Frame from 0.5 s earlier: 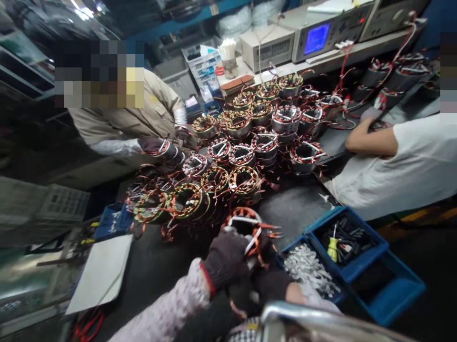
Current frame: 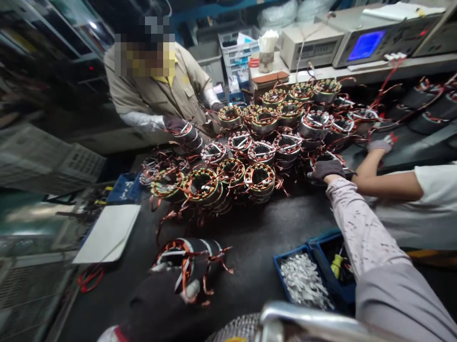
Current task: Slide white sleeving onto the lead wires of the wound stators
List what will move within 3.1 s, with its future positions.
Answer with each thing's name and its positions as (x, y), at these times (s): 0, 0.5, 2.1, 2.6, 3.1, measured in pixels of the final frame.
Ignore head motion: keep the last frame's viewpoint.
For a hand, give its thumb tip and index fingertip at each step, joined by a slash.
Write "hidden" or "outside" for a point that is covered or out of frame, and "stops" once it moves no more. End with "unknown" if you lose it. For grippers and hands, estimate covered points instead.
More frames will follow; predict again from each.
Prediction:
wound stator with red leads: hidden hidden (152, 321) (141, 336) outside
wound stator with red leads: (328, 168) (299, 198) (259, 243) stops
right hand: (307, 175)/(316, 171) (292, 211)/(296, 206) outside outside outside

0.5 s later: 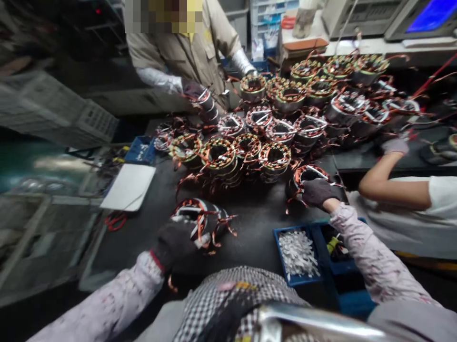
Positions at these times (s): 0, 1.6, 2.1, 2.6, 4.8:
wound stator with red leads: hidden (172, 256) (164, 264) (147, 272) (132, 286)
wound stator with red leads: (308, 183) (265, 215) stops
right hand: (299, 194)/(303, 190) (157, 293)/(175, 291) (160, 294)/(177, 296) (102, 326)/(147, 297) (233, 281)/(242, 272)

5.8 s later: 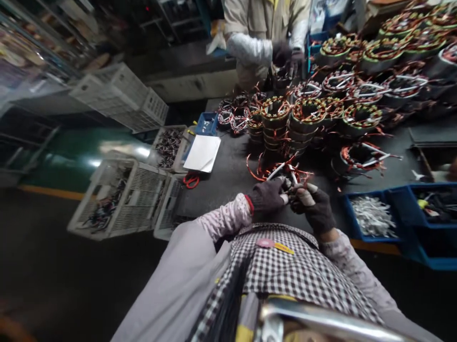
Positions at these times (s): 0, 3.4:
wound stator with red leads: (283, 178) (229, 173)
left hand: (288, 197)/(287, 190) (267, 170)/(262, 177)
right hand: (295, 189)/(288, 195) (279, 188)/(282, 189)

